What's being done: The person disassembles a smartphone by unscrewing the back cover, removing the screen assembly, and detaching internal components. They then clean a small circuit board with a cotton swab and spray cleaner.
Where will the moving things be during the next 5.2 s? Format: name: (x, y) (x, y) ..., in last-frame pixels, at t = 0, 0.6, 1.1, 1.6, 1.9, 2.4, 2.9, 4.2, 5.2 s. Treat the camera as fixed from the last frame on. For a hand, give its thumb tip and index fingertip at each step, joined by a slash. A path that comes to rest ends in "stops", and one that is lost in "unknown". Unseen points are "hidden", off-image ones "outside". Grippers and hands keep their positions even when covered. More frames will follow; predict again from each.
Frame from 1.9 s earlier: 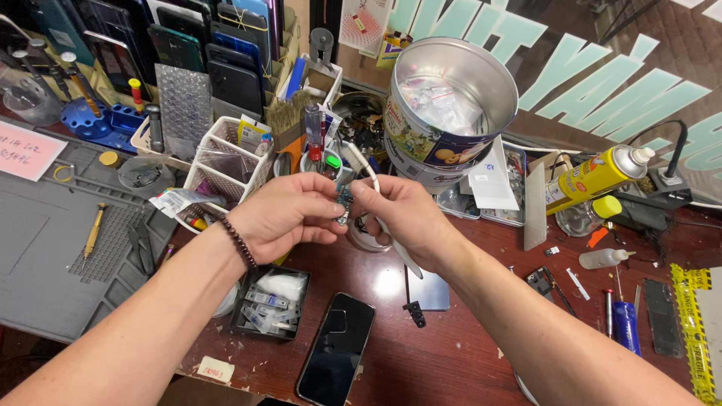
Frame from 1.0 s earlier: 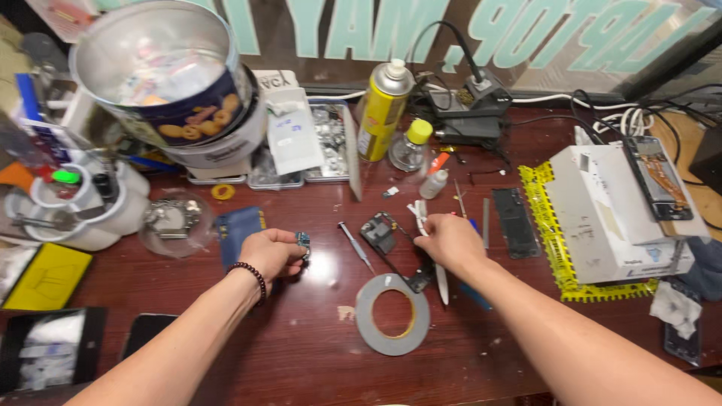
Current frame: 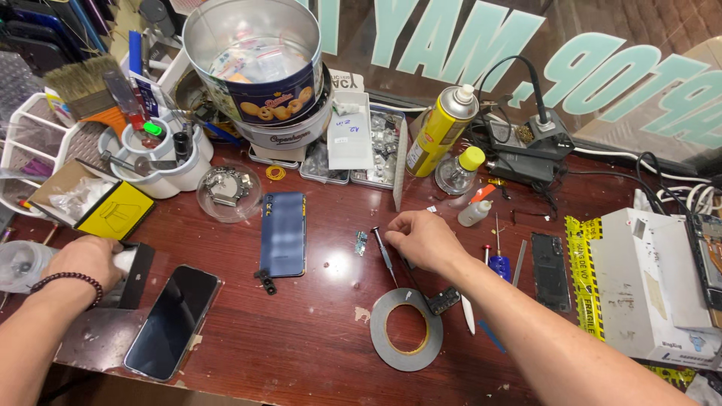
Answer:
white cotton wad: (124, 261) (187, 206) (353, 193) (401, 216) (419, 224) (461, 227) (450, 227) (349, 214) (437, 225)
left hand: (123, 272)/(122, 243) (195, 223)/(180, 217) (353, 211)/(349, 206) (402, 220)/(395, 226) (413, 226)/(407, 230) (442, 217)/(439, 227) (427, 218)/(418, 219) (338, 212)/(334, 212) (431, 221)/(423, 225)
right hand: (390, 236)/(392, 234) (367, 209)/(364, 199) (372, 197)/(365, 183) (408, 215)/(409, 213) (422, 219)/(421, 223) (454, 218)/(446, 225) (436, 225)/(432, 236) (408, 222)/(406, 225) (440, 220)/(441, 222)

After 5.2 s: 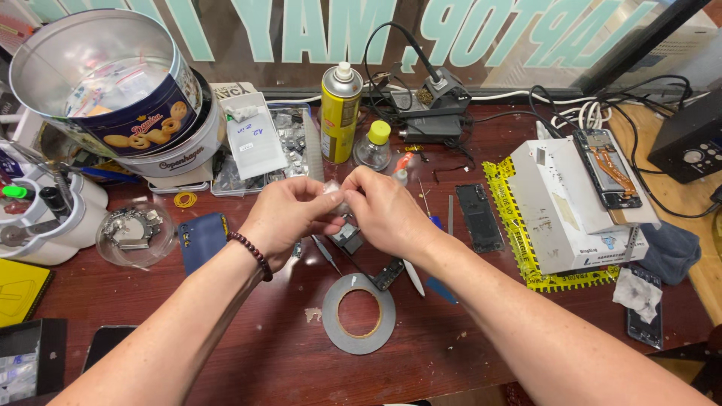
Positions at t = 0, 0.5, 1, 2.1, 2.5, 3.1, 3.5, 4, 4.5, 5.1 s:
white cotton wad: (334, 194) (364, 189) (370, 189) (306, 179) (331, 174) (327, 176) (277, 198) (221, 172) (225, 179) (225, 179)
left hand: (338, 193)/(336, 200) (353, 187)/(353, 192) (366, 192)/(358, 196) (302, 181)/(298, 185) (323, 177)/(315, 183) (327, 180)/(318, 190) (285, 196)/(269, 197) (223, 182)/(209, 177) (336, 170)/(352, 187) (344, 166)/(347, 178)
right hand: (345, 190)/(348, 192) (369, 186)/(362, 193) (370, 193)/(370, 200) (355, 167)/(351, 173) (347, 167)/(339, 170) (340, 183)/(340, 160) (327, 180)/(323, 160) (354, 182)/(355, 167) (357, 178)/(359, 157) (415, 201)/(417, 190)

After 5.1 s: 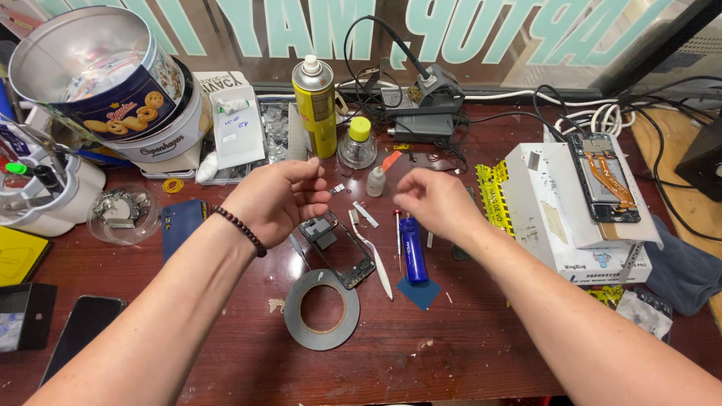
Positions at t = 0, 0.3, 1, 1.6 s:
left hand: (316, 161)/(319, 174) (289, 172)/(288, 178) (293, 179)/(297, 181) (287, 176)/(291, 181)
right hand: (394, 201)/(399, 190) (384, 235)/(387, 232) (455, 247)/(457, 247) (411, 270)/(428, 226)

